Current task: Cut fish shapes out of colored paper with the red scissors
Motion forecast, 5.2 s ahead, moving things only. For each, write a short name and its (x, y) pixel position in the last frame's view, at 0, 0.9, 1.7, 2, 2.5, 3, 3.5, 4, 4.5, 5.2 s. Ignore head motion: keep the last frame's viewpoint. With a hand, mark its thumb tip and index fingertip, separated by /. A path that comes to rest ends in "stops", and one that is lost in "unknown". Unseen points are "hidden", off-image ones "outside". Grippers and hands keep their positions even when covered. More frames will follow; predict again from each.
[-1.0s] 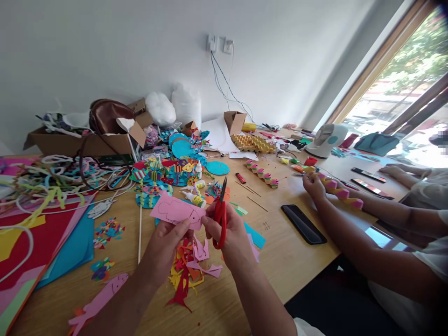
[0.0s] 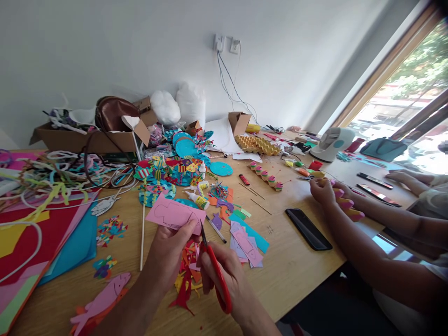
pink paper with fish outline: (176, 215) (179, 217) (184, 220) (185, 218) (185, 220) (185, 220) (187, 220) (187, 222) (188, 223) (191, 225)
left hand: (198, 219)/(192, 220) (203, 224)/(199, 229) (205, 227)/(202, 231) (205, 228)/(204, 230) (206, 229)/(203, 233) (205, 227)/(202, 233) (205, 230)/(203, 234) (202, 228)/(204, 230) (202, 229)/(205, 230) (205, 233)/(206, 237)
right hand: (198, 249)/(206, 274) (200, 255)/(213, 280) (204, 254)/(212, 281) (205, 254)/(212, 281) (205, 256)/(213, 284) (204, 256)/(212, 283) (205, 257)/(214, 284) (204, 259)/(214, 287) stops

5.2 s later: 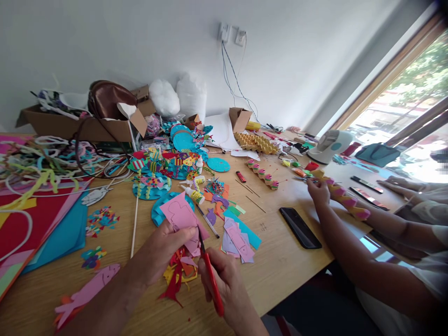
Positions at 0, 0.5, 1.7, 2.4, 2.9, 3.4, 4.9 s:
pink paper with fish outline: (184, 219) (185, 222) (185, 224) (189, 227) (192, 230) (192, 229) hidden

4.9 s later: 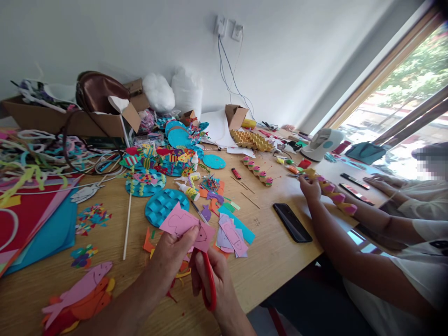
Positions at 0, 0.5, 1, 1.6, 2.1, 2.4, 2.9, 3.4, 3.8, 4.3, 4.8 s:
right hand: (197, 249)/(191, 273) (198, 251)/(193, 275) (198, 252)/(193, 278) (200, 253)/(195, 281) (200, 254)/(195, 279) (202, 256)/(196, 280) (204, 257)/(202, 286) (203, 261)/(203, 288) (204, 263)/(204, 288) (204, 263)/(207, 290) (196, 266)/(208, 289)

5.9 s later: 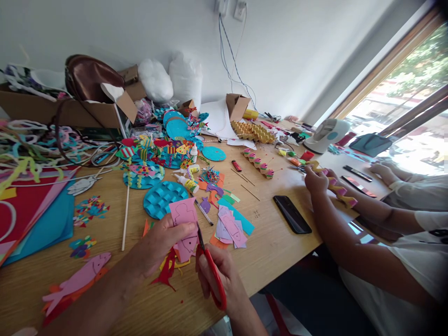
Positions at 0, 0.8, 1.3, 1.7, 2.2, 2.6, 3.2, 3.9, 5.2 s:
pink paper with fish outline: (185, 229) (184, 228) (185, 230) (186, 229) (187, 230) (187, 233) (188, 233) (189, 236) (193, 238)

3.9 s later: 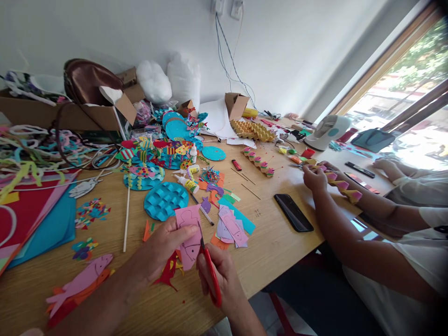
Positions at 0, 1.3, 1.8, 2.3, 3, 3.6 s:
left hand: (202, 228)/(198, 229) (203, 226)/(199, 233) (203, 230)/(199, 238) (203, 232)/(199, 239) (202, 226)/(201, 233) (203, 230)/(197, 236)

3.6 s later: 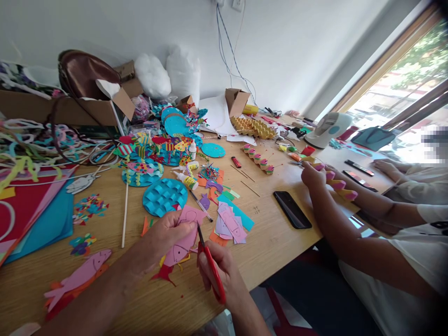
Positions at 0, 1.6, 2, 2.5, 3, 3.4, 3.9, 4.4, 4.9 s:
red scissors: (209, 257) (211, 261) (212, 261) (214, 264) (216, 263) (212, 255) (214, 260) (212, 260) (214, 271)
pink paper with fish outline: (184, 234) (185, 231) (183, 231) (183, 232) (181, 233) (186, 232) (195, 238) (192, 236) (202, 240)
left hand: (202, 226)/(196, 232) (197, 229)/(196, 232) (198, 230)/(199, 234) (194, 231)/(198, 237) (192, 226)/(197, 227) (200, 222)/(202, 223) (203, 227)/(204, 230) (201, 220)/(201, 220) (205, 224)/(205, 228)
right hand: (195, 248)/(208, 270) (196, 254)/(212, 274) (196, 257)/(214, 276) (200, 259)/(220, 274) (203, 261)/(225, 272) (199, 248)/(209, 270) (202, 247)/(197, 271) (201, 247)/(195, 267) (199, 244)/(190, 270)

